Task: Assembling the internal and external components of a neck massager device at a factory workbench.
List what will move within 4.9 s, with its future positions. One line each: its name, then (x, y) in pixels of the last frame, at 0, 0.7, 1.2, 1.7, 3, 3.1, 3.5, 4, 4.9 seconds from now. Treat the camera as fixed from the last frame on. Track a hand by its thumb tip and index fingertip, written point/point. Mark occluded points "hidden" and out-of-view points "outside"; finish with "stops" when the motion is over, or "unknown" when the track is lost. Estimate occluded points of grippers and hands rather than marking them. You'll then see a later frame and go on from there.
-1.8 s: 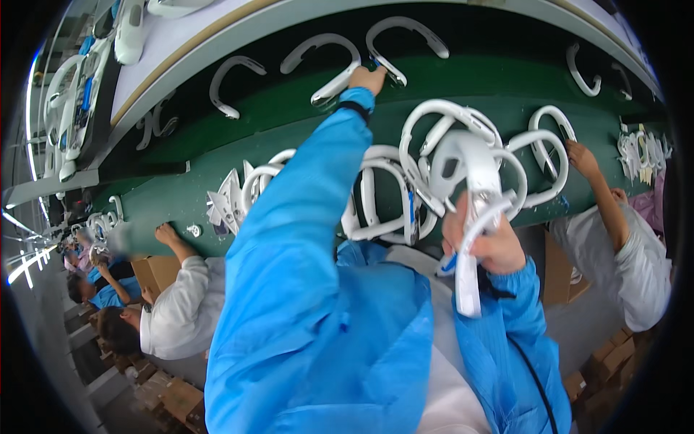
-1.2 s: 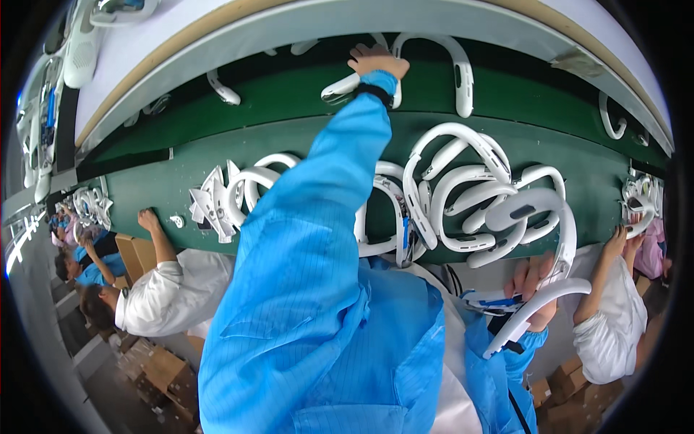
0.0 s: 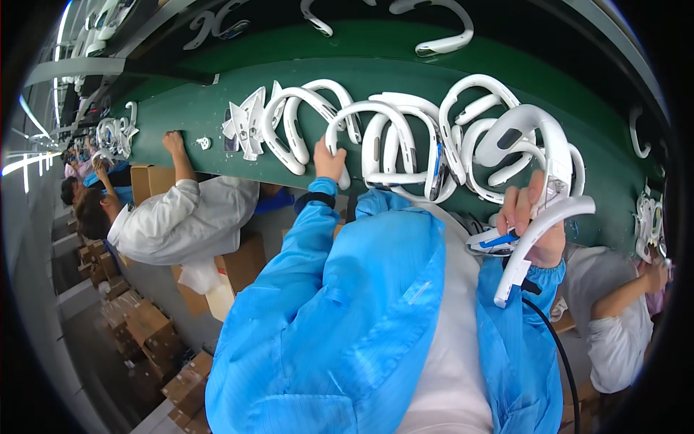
white U-shaped neck massager: (371, 106) (397, 121) stops
white U-shaped neck massager: (549, 128) (478, 85) (478, 104) (477, 105) (524, 116) (510, 112) (496, 148) (509, 151) (501, 151)
curved white plastic cover: (534, 235) (462, 187) (425, 169) (466, 163) (456, 151) (441, 163) (441, 188) (442, 182) (455, 181)
left hand: (340, 150)/(331, 136) (382, 73)/(403, 76) (427, 131)/(454, 128) (485, 197)/(465, 139) (469, 173)/(459, 112) (461, 150)/(450, 104) (474, 168)/(473, 124) (463, 203)/(490, 136) (500, 194)/(488, 124)
right hand: (536, 236)/(532, 192) (461, 151)/(445, 118) (420, 159)/(441, 123) (477, 144)/(456, 130) (497, 134)/(451, 117) (480, 138)/(444, 116) (488, 142)/(452, 131) (494, 155)/(458, 151) (495, 151)/(471, 130)

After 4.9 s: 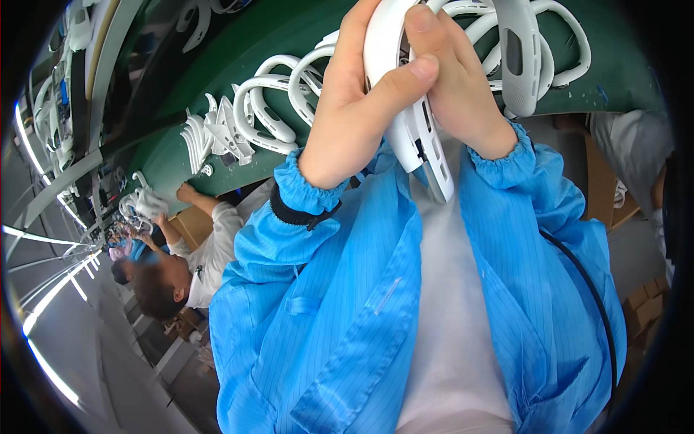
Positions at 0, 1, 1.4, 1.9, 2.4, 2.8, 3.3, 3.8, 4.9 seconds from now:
white U-shaped neck massager: (423, 11) (416, 33) (418, 37) (426, 40) (411, 16) outside outside outside (407, 19)
curved white plastic cover: (388, 76) (409, 93) (399, 66) (391, 73) (386, 66) (383, 69) (392, 71) (394, 70) (379, 73)
left hand: (441, 57)/outside (384, 14)/outside (428, 78)/(387, 30) (399, 75)/(381, 37) (393, 76)/(360, 23) (392, 91)/(355, 38) (405, 93)/(360, 32) (411, 90)/(370, 28) (385, 82)/(348, 33)
right hand: (413, 15)/(378, 12) (427, 14)/outside (424, 17)/(395, 10) (434, 7)/(380, 16) (414, 9)/(365, 27) (433, 14)/(367, 35) (419, 32)/(358, 47) (416, 30)/(374, 68) (408, 28)/(365, 66)

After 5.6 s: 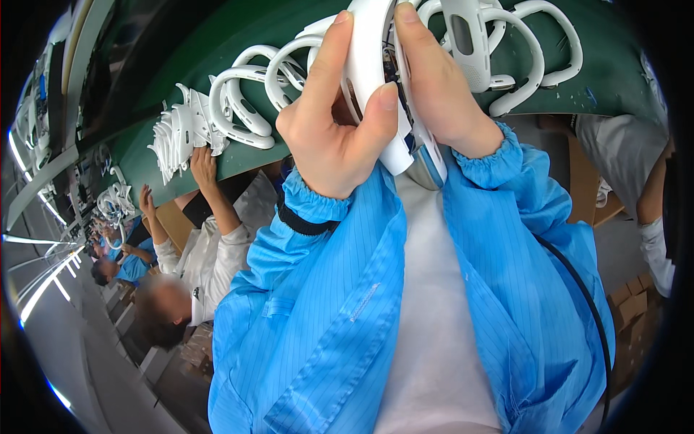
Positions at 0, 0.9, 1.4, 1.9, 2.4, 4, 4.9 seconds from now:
white U-shaped neck massager: (393, 22) (395, 26) (397, 28) outside outside outside outside
curved white plastic cover: (369, 76) (375, 63) (386, 60) (385, 35) (394, 32) (381, 92) (462, 39)
left hand: (380, 87)/(326, 28) (383, 75)/(336, 19) (380, 68)/(361, 26) (377, 43)/outside outside outside/(413, 19) (433, 27)/(456, 61)
right hand: (395, 19)/(346, 29) (406, 18)/(354, 52) (413, 15)/(358, 14) outside/(356, 2) outside/(363, 4) (394, 38)/(357, 79) outside/(437, 3)

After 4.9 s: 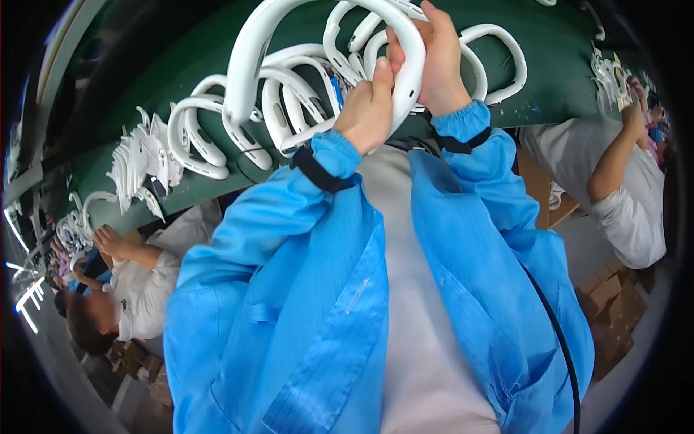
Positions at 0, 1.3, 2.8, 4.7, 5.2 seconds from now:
curved white plastic cover: (410, 71) (411, 88) hidden hidden hidden
white neck massager with exposed circuit board: hidden hidden outside (195, 206) (140, 246)
left hand: (384, 60)/(404, 90) (385, 78)/(415, 95) (265, 80)/(265, 85) (111, 245)/(119, 218) (80, 271)/(79, 247)
right hand: (424, 8)/(389, 38) (431, 48)/(399, 62) outside (333, 90)/(336, 72) (168, 135)/(157, 127)

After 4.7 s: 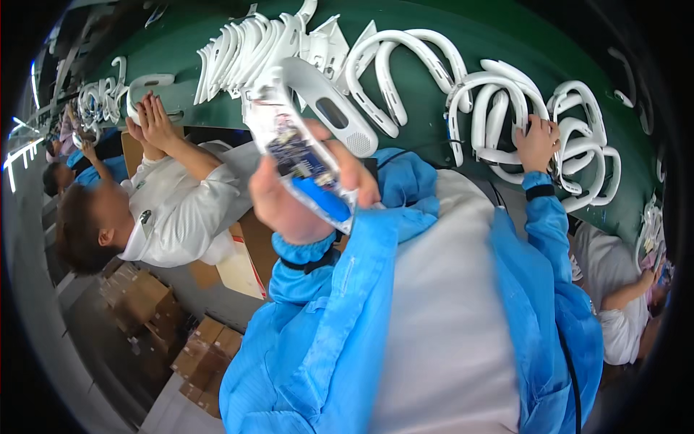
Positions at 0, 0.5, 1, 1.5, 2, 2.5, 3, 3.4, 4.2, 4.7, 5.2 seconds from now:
white neck massager with exposed circuit board: (287, 136) (189, 151) (72, 156) (281, 69) (455, 73) (496, 70) (512, 77) (514, 77) (520, 74) (516, 67) (528, 64)
curved white plastic cover: hidden (320, 45) (434, 18) (494, 140) (582, 190) (603, 210) (598, 189) (593, 185) (592, 182) (602, 153) (597, 145)
left hand: (259, 155)/(325, 122) (147, 174)/(174, 125) (60, 260)/(63, 266) unknown
right hand: (521, 127)/(531, 116) (330, 47)/(319, 30) (399, 2)/(392, 1) (503, 97)/(490, 88) (589, 149)/(584, 118) (595, 189)/(589, 183) (593, 161)/(581, 152) (587, 151)/(577, 145) (584, 145)/(571, 135) (587, 136)/(580, 125) (583, 136)/(580, 128)

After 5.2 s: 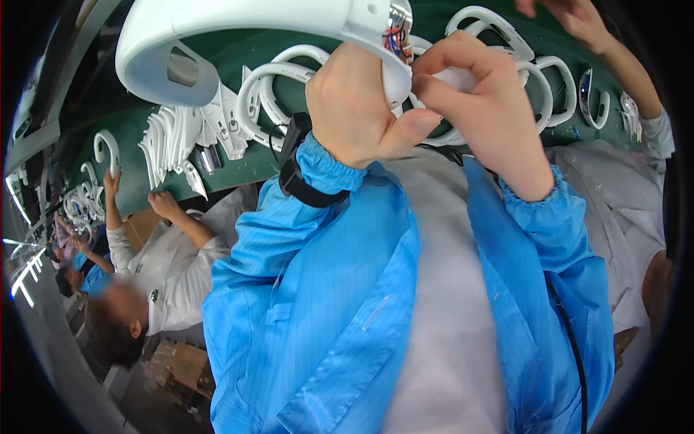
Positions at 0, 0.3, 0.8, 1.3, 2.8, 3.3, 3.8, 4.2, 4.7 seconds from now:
white neck massager with exposed circuit board: (385, 30) (383, 33) (546, 22) (613, 161) stops
curved white plastic cover: (455, 85) (479, 103) (527, 160) hidden (524, 155) (524, 154) (523, 153) (532, 158) (548, 171)
left hand: (445, 131)/(399, 48) (450, 154)/(416, 52) (585, 117)/(564, 68) (525, 76)/(525, 65) (499, 142)/(500, 130) (502, 141)/(500, 130) (502, 139)/(500, 129) (504, 140)/(500, 132) (507, 154)/(503, 151)
right hand: (425, 88)/(421, 80) (451, 107)/(447, 104) (515, 155)/(513, 151) (501, 194)/(501, 192) (520, 153)/(513, 147) (519, 151)/(513, 144) (518, 151)/(512, 144) (528, 155)/(519, 148) (545, 166)/(537, 158)

